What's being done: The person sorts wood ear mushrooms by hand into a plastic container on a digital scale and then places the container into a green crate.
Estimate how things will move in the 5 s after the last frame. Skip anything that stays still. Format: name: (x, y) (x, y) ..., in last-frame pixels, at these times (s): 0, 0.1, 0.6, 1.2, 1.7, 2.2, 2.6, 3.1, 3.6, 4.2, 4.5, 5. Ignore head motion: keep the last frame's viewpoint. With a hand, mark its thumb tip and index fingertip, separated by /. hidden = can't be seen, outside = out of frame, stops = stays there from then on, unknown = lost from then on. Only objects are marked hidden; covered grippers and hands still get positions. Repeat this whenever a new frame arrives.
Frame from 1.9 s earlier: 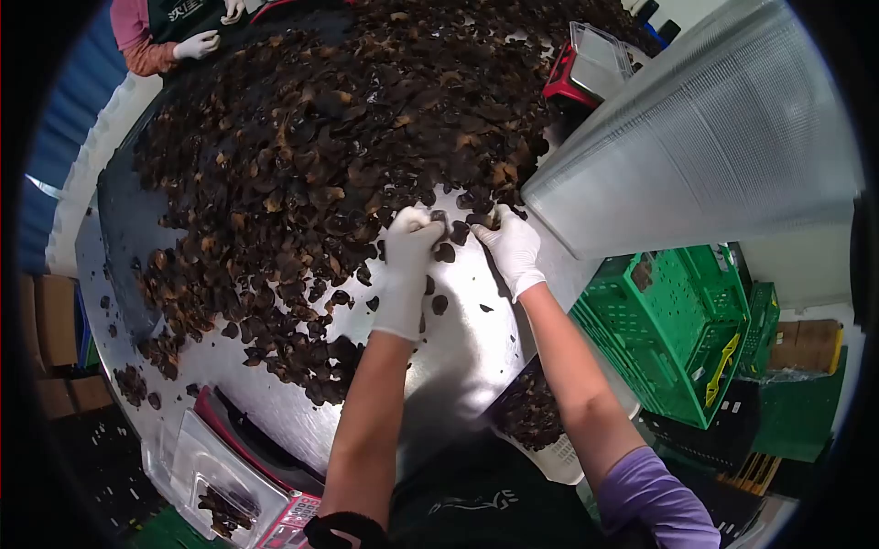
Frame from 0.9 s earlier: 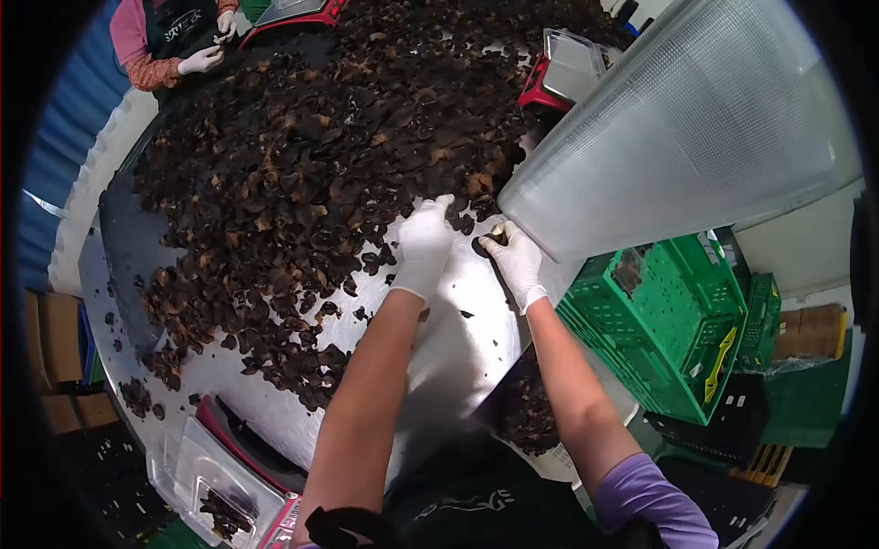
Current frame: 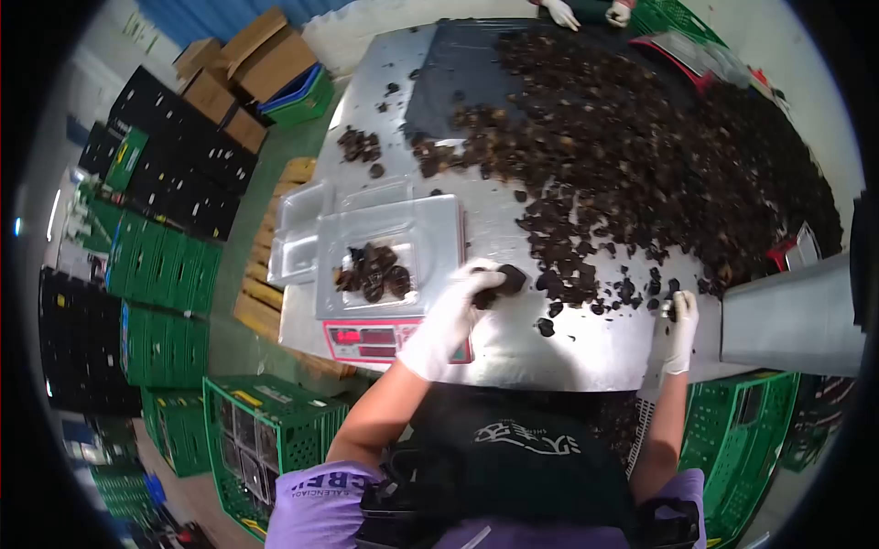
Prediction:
handful of wood ear mushrooms: (672, 307) (611, 292) (359, 271) hidden hidden hidden hidden hidden hidden hidden hidden hidden
handful of wood ear mushrooms: (500, 284) (397, 276) (350, 274) hidden hidden hidden hidden hidden hidden hidden hidden hidden
handful of wood ear mushrooms: hidden hidden hidden hidden hidden (593, 275) (609, 282) (570, 216) (599, 211) (588, 209) (605, 236) (633, 255)
handful of wood ear mushrooms: hidden hidden hidden hidden hidden (524, 287) (532, 212) (511, 209) (521, 196) (548, 251) (564, 284) (589, 348)
left hand: (495, 278)/(498, 273) (394, 273)/(395, 268) (352, 268)/(346, 254) (425, 340)/(428, 323) (552, 291)/(548, 283) (525, 277)/(530, 270) (543, 214)/(539, 209) (520, 207)/(512, 215) (534, 199)/(528, 199) (519, 186)/(518, 189) (529, 189)/(522, 189) (595, 347)/(591, 337)
right hand: (675, 293)/(674, 296) (617, 281)/(618, 281) (363, 278)/(355, 251) (575, 338)/(603, 317) (587, 316)/(600, 299) (591, 275)/(598, 268) (616, 278)/(610, 266) (564, 219)/(569, 218) (596, 195)/(591, 194) (592, 199)/(585, 191) (609, 229)/(603, 214) (638, 246)/(628, 231)

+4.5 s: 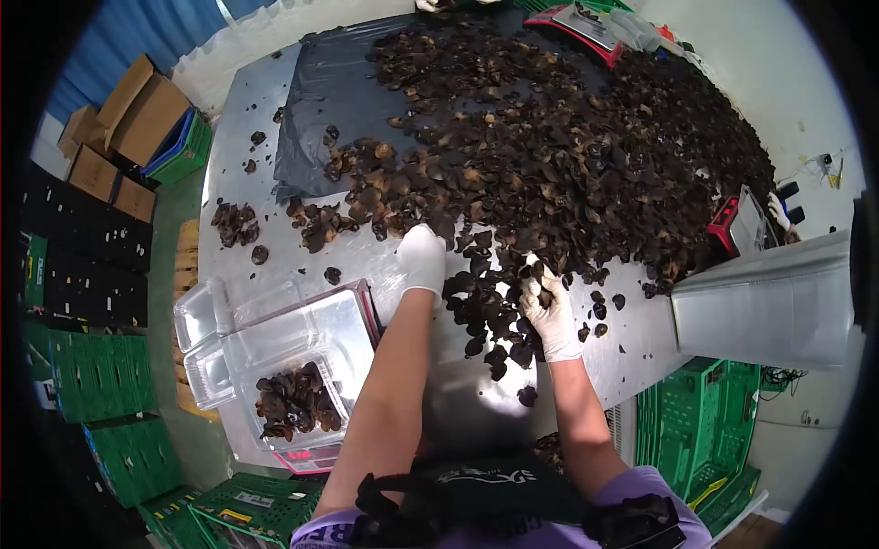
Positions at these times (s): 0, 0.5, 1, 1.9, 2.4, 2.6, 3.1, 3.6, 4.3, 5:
handful of wood ear mushrooms: (538, 285) (576, 308) (553, 340) (447, 337) (298, 411) (294, 415) (287, 409) hidden hidden hidden
handful of wood ear mushrooms: (504, 354) (547, 413) (487, 429) (325, 447) hidden hidden hidden hidden hidden hidden
left hand: (437, 240)/(429, 239) (554, 411)/(546, 399) (466, 250)/(463, 248) (311, 441)/(305, 435) (319, 426)/(259, 403) (321, 439)/(257, 411) (217, 435)/(212, 424) (291, 383)/(283, 388) (297, 451)/(292, 444) (225, 327)/(247, 327)
right hand: (543, 279)/(532, 260) (582, 299)/(567, 282) (544, 321)/(537, 318) (439, 326)/(421, 324) (286, 392)/(276, 388) (284, 392)/(274, 385) (415, 395)/(408, 385) (395, 423)/(391, 413) (466, 412)/(461, 404) (353, 433)/(363, 394)

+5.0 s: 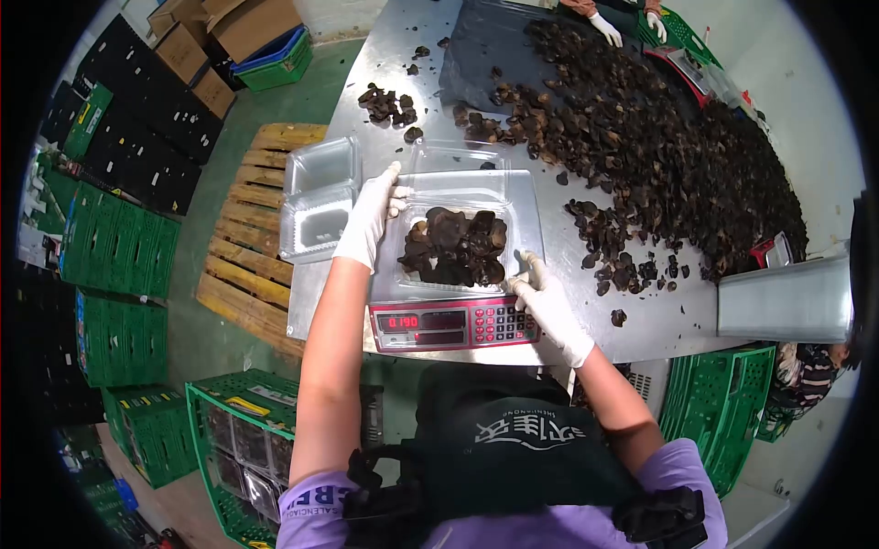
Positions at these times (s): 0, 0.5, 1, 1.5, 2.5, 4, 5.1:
clear plastic clamshell container: (456, 231) (458, 244) (434, 264) (252, 464) (269, 470) hidden hidden
left hand: (394, 162)/(401, 179) (410, 251)/(394, 232) (389, 309)/(387, 291) (281, 502)/(270, 489) (289, 295)/(288, 277) (609, 307)/(616, 291) (610, 239)/(606, 245)
right hand: (510, 284)/(522, 255) (527, 273)/(509, 275) (499, 289)/(492, 276) (314, 434)/(288, 418) (403, 372)/(395, 364) (640, 392)/(646, 384) (636, 266)/(642, 255)

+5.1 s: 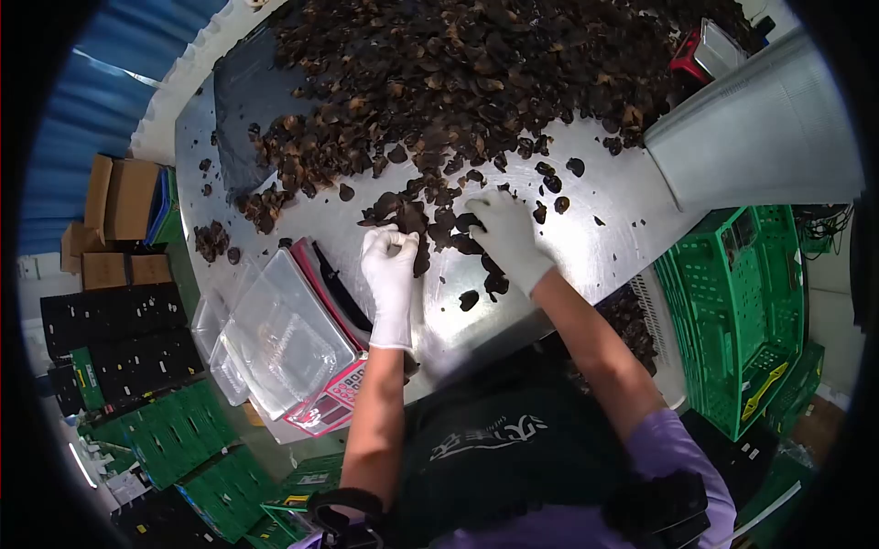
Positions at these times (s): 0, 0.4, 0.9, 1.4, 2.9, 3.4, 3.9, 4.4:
handful of wood ear mushrooms: (470, 222) (491, 206) (447, 205) (451, 224) (494, 154) (452, 145) (483, 194) (290, 332)
handful of wood ear mushrooms: (394, 248) (398, 265) (396, 234) (374, 253) (397, 153) (375, 204) (319, 298) (280, 377)
left hand: (409, 236)/(403, 249) (398, 262)/(390, 268) (409, 227)/(403, 225) (367, 233)/(376, 234) (405, 158)/(394, 157) (364, 186)/(374, 186) (487, 316)/(495, 300) (261, 373)/(265, 374)
right hand: (475, 229)/(476, 211) (487, 210)/(479, 198) (445, 205)/(443, 205) (438, 231)/(445, 229) (469, 151)/(468, 145) (435, 134)/(442, 135) (475, 173)/(457, 183) (282, 353)/(268, 338)

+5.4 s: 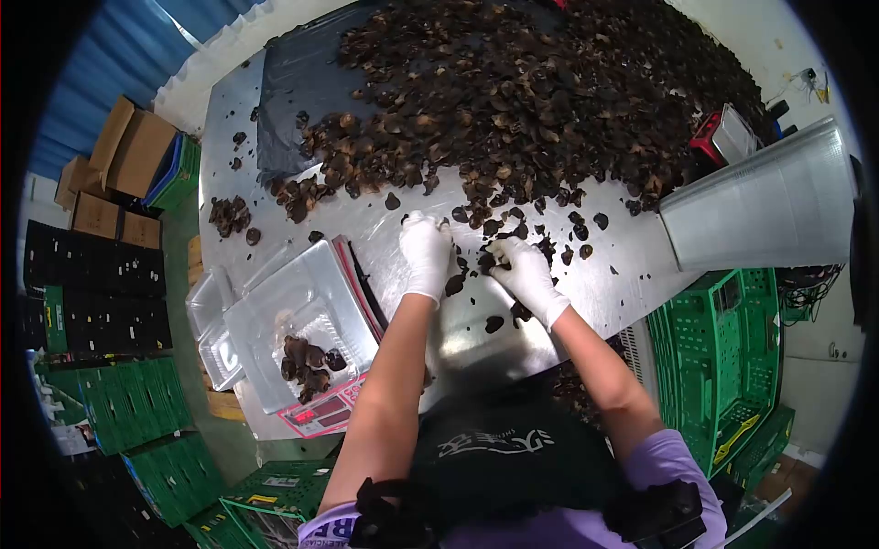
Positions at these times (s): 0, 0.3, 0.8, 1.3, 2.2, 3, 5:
bunch of small mushroom scraps: hidden hidden (514, 263) (514, 263) (516, 266) (534, 294) hidden
left hand: (445, 225)/(436, 226) (412, 236)/(416, 236) (449, 246)/(458, 247) (424, 227)/(417, 208) (502, 238)/(502, 214) (526, 283)/(515, 255) (489, 214)/(483, 192)
right hand: (497, 266)/(493, 251) (467, 222)/(462, 211) (522, 233)/(517, 229) (593, 284)/(591, 280) (516, 236)/(511, 218) (527, 259)/(524, 254) (592, 273)/(588, 261)

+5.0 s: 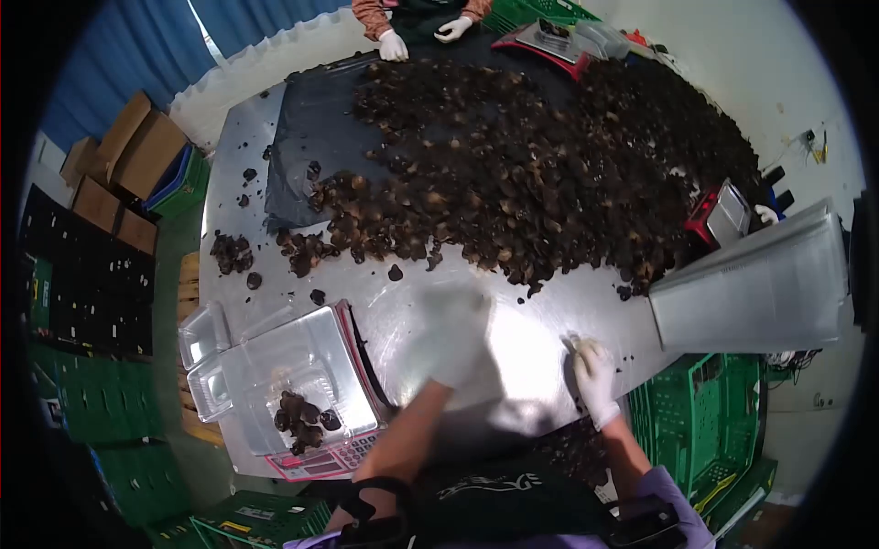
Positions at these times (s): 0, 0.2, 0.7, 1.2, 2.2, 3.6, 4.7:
heap of wood ear mushrooms: (488, 226) (488, 226) (469, 227) (522, 299) (504, 317) stops
left hand: (489, 303)/(485, 280) (429, 195)/(408, 175) (465, 222)/(447, 212) (502, 288)/(487, 277) (306, 191)/(307, 182) (442, 215)/(437, 198) (476, 457)/(483, 441)
right hand: (578, 358)/(576, 347) (502, 229)/(501, 203) (470, 238)/(473, 197) (547, 326)/(549, 287) (571, 335)/(586, 307) (578, 347)/(601, 326) (520, 404)/(523, 375)

